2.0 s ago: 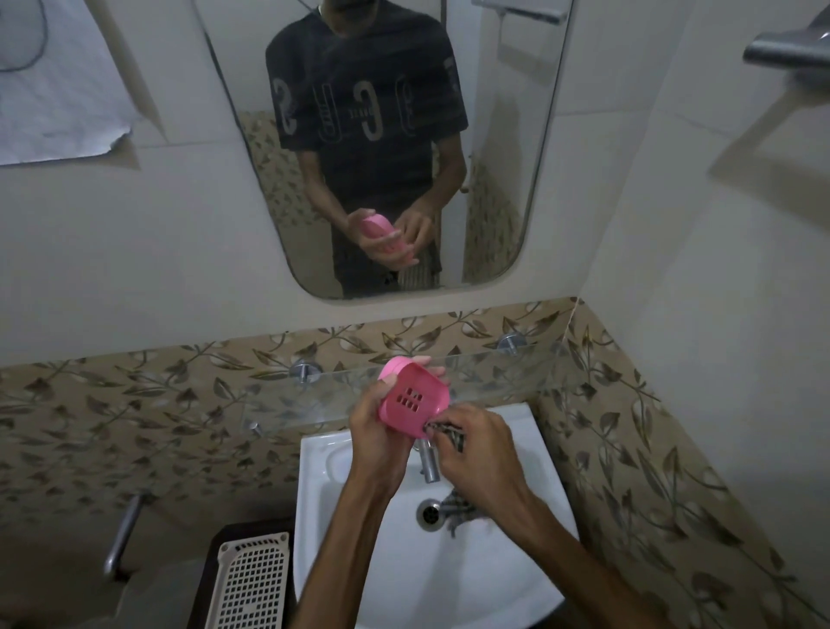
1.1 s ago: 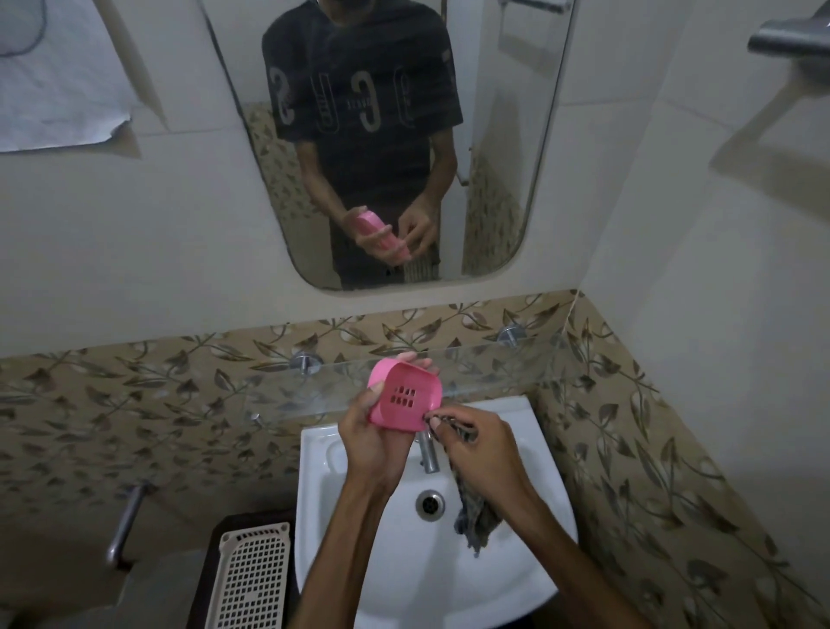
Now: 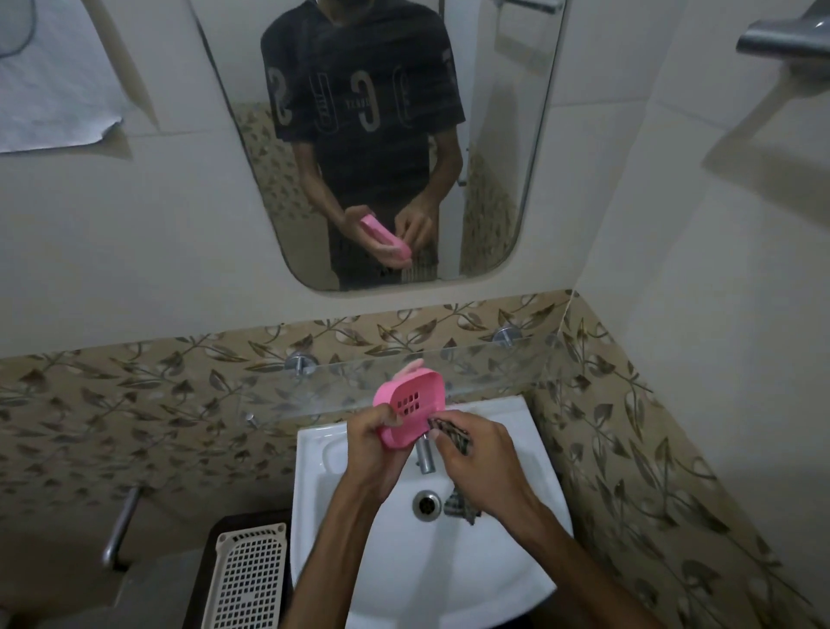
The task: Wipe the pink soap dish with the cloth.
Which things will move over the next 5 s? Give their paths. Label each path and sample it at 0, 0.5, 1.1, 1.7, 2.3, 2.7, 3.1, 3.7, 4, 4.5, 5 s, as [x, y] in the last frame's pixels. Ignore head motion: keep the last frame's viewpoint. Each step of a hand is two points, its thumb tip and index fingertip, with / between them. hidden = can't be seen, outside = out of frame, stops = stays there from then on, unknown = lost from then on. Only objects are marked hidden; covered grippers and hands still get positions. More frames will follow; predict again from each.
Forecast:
grey striped cloth: [458, 501] [442, 433] [461, 488] [471, 486] [470, 479] [461, 510] [465, 479] [450, 470] [434, 401] [438, 408] [429, 487]
left hand: [405, 420]/[426, 368] [396, 422]/[419, 369] [388, 420]/[407, 367] [404, 420]/[425, 368] [402, 415]/[417, 359] [402, 417]/[423, 359] [404, 377]/[420, 357] [408, 379]/[425, 359] [398, 379]/[423, 359] [398, 374]/[417, 352] [401, 386]/[417, 350]
right hand: [436, 430]/[429, 421] [423, 422]/[418, 427] [429, 424]/[413, 408] [440, 410]/[435, 412] [444, 401]/[437, 392] [418, 423]/[417, 427] [442, 395]/[441, 382] [430, 390]/[429, 372] [422, 393]/[414, 379] [428, 409]/[416, 395] [413, 425]/[404, 413]

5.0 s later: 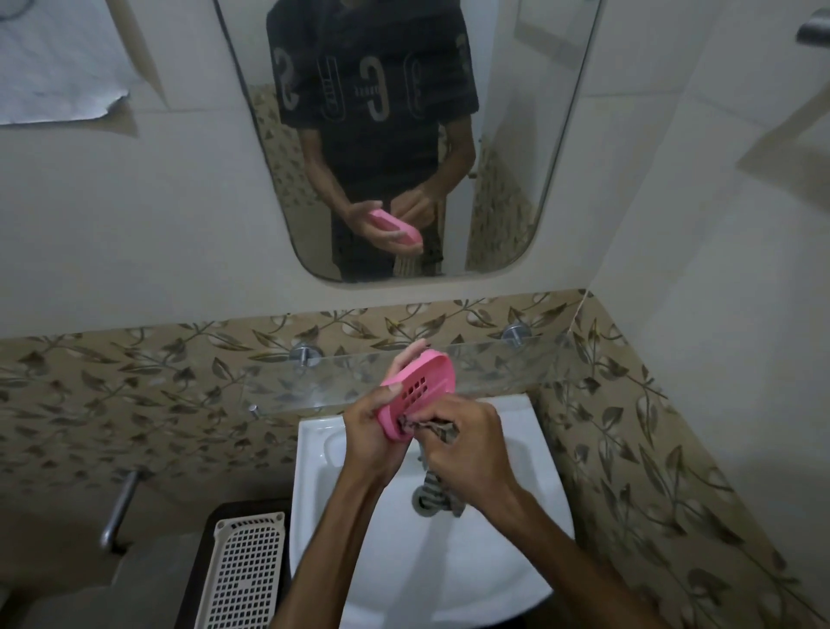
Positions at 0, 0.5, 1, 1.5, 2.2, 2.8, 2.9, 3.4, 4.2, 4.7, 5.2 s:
pink soap dish: [416, 390] [412, 389] [405, 378] [402, 386] [401, 388] [405, 388] [403, 378] [403, 360] [415, 386] [404, 377] [407, 392]
grey striped cloth: [436, 488] [431, 495] [428, 432] [450, 494] [427, 515] [437, 492] [434, 489] [436, 463] [439, 352] [452, 508] [425, 357]
left hand: [413, 384]/[428, 347] [406, 390]/[414, 349] [399, 363]/[421, 368] [391, 348]/[424, 356] [385, 355]/[419, 360] [381, 350]/[417, 355] [380, 344]/[410, 348] [374, 323]/[428, 332] [390, 345]/[427, 342] [378, 340]/[418, 346] [385, 350]/[417, 350]
right hand: [420, 423]/[412, 411] [403, 429]/[396, 421] [411, 426]/[402, 407] [431, 410]/[418, 391] [404, 431]/[398, 416] [425, 399]/[417, 373] [422, 383]/[416, 357] [417, 378]/[418, 357] [431, 346]/[422, 332] [414, 420]/[409, 404] [419, 349]/[407, 338]

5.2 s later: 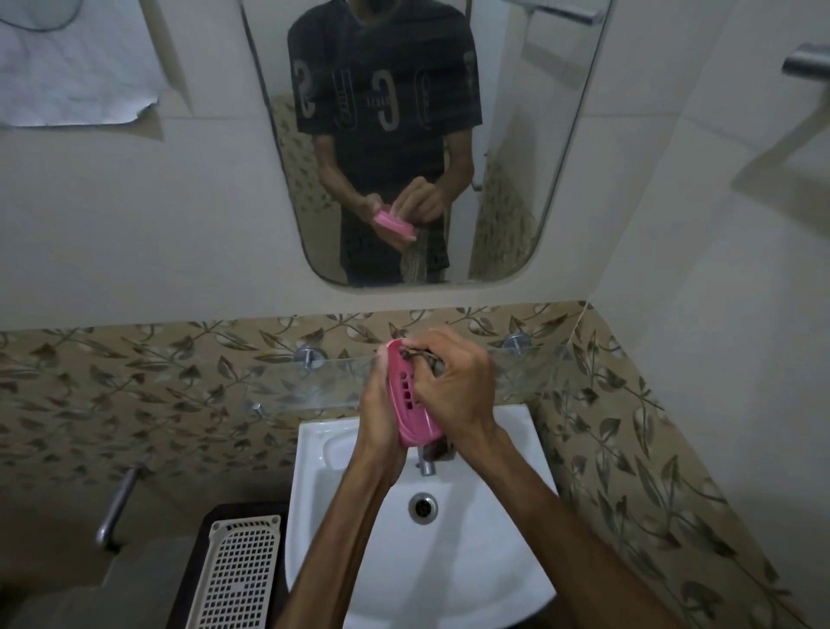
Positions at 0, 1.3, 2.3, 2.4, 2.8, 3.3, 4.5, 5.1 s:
pink soap dish: [410, 393] [399, 422] [405, 408] [403, 414] [400, 408] [411, 391] [413, 389] [409, 406]
grey striped cloth: [428, 359] [436, 463] [452, 443] [451, 430] [456, 438] [449, 448] [453, 438] [445, 455]
left hand: [389, 351]/[421, 353] [415, 373]/[416, 411] [412, 369]/[420, 401] [413, 367]/[423, 398] [408, 368]/[438, 378] [428, 397]/[454, 375] [425, 406]/[426, 334] [419, 406]/[415, 410]
right hand: [423, 351]/[411, 340] [419, 381]/[413, 369] [428, 364]/[426, 352] [428, 359]/[428, 352] [431, 359]/[433, 357] [422, 380]/[420, 366] [431, 365]/[430, 362] [417, 398]/[411, 390]

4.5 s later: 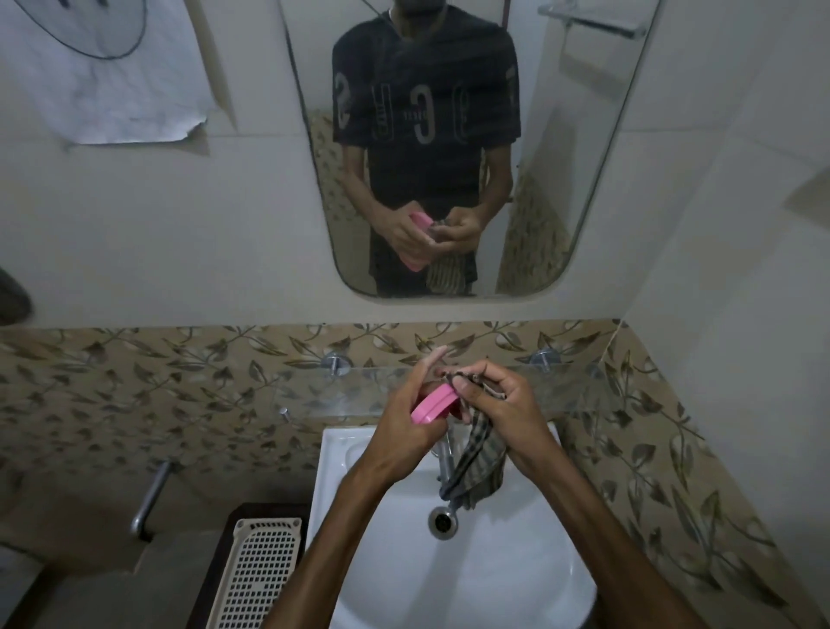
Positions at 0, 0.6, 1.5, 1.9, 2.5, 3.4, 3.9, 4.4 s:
pink soap dish: [436, 403] [431, 420] [440, 412] [433, 411] [442, 406] [453, 417] [446, 424] [445, 420]
grey striped cloth: [475, 457] [466, 473] [476, 474] [459, 459] [481, 453] [481, 480] stops
left hand: [448, 421]/[450, 348] [440, 421]/[437, 425] [442, 401]/[457, 406] [440, 405]/[457, 399] [441, 409]/[454, 382] [455, 409]/[447, 444] [447, 414]/[436, 448] [447, 409]/[439, 443]
right hand: [455, 380]/[453, 377] [439, 413]/[433, 404] [453, 390]/[453, 382] [449, 390]/[450, 384] [473, 385]/[464, 384] [461, 396]/[458, 395] [454, 399]/[451, 397] [451, 396]/[450, 394]

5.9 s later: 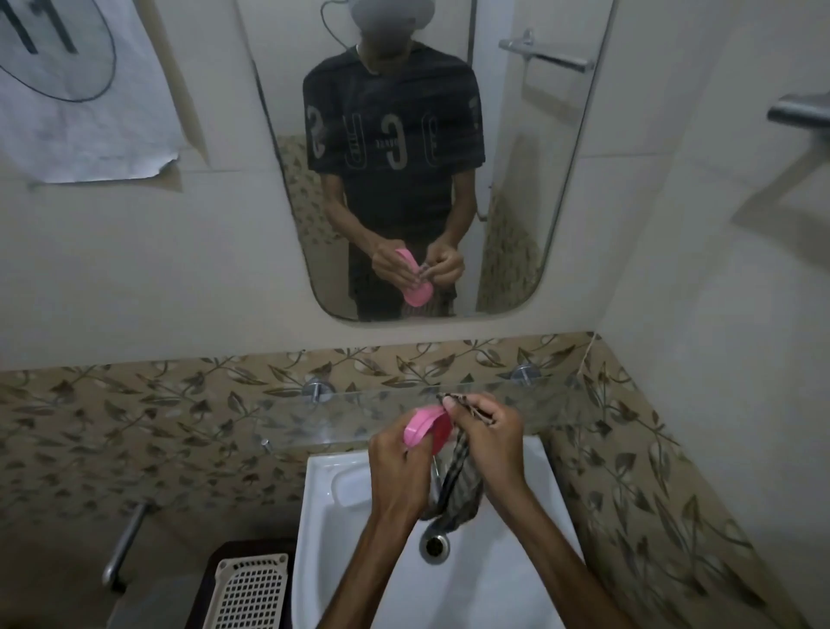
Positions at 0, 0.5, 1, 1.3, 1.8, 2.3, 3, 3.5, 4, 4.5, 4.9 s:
pink soap dish: [428, 427] [416, 431] [410, 432] [411, 435] [413, 442] [417, 441] [426, 442] [424, 445] [415, 443] [420, 458] [410, 474]
grey striped cloth: [458, 480] [445, 489] [446, 480] [463, 477] [473, 487] [449, 493] [458, 488] [451, 500] [447, 498] [463, 505] [486, 506]
left hand: [432, 419]/[448, 412] [419, 425]/[436, 409] [416, 428]/[428, 404] [414, 431]/[422, 404] [427, 441]/[420, 459] [419, 437]/[425, 464] [418, 450]/[427, 467] [422, 448]/[431, 469] [420, 442]/[413, 440] [417, 441]/[423, 442] [393, 464]/[386, 464]
right hand: [444, 405]/[444, 401] [434, 406]/[432, 402] [428, 401]/[430, 400] [438, 403]/[436, 406] [421, 423]/[421, 417] [425, 425]/[422, 416] [437, 417]/[436, 414] [437, 417]/[437, 412] [430, 411]/[430, 412] [420, 429]/[418, 422] [450, 447]/[446, 451]

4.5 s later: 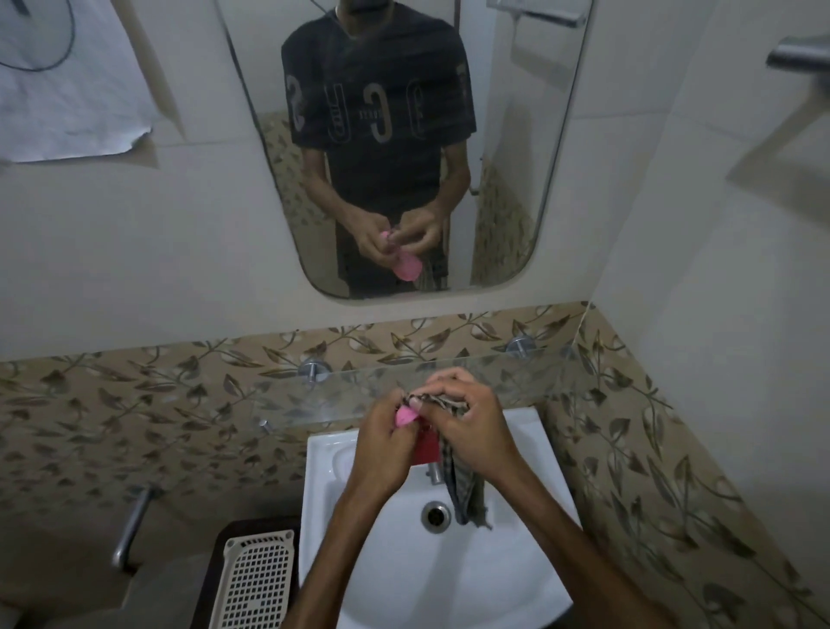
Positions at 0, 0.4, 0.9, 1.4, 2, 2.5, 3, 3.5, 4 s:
pink soap dish: [418, 431] [408, 446] [408, 454] [407, 439] [394, 440] [392, 419] [392, 415] [387, 405] [375, 425]
grey striped cloth: [462, 473] [484, 474] [438, 503] [444, 496] [428, 475] [465, 485] [415, 447] [407, 488] [423, 499]
left hand: [414, 414]/[420, 415] [391, 437]/[384, 438] [403, 418]/[427, 397] [394, 401]/[422, 400] [383, 400]/[418, 394] [364, 391]/[398, 383] [366, 383]/[403, 382] [360, 379]/[402, 371] [364, 383]/[407, 380]
right hand: [416, 402]/[414, 396] [447, 419]/[444, 423] [416, 414]/[413, 417] [425, 411]/[424, 404] [404, 405]/[402, 398] [422, 422]/[418, 405] [398, 447]/[383, 431] [381, 430]/[367, 415] [378, 414]/[370, 401]

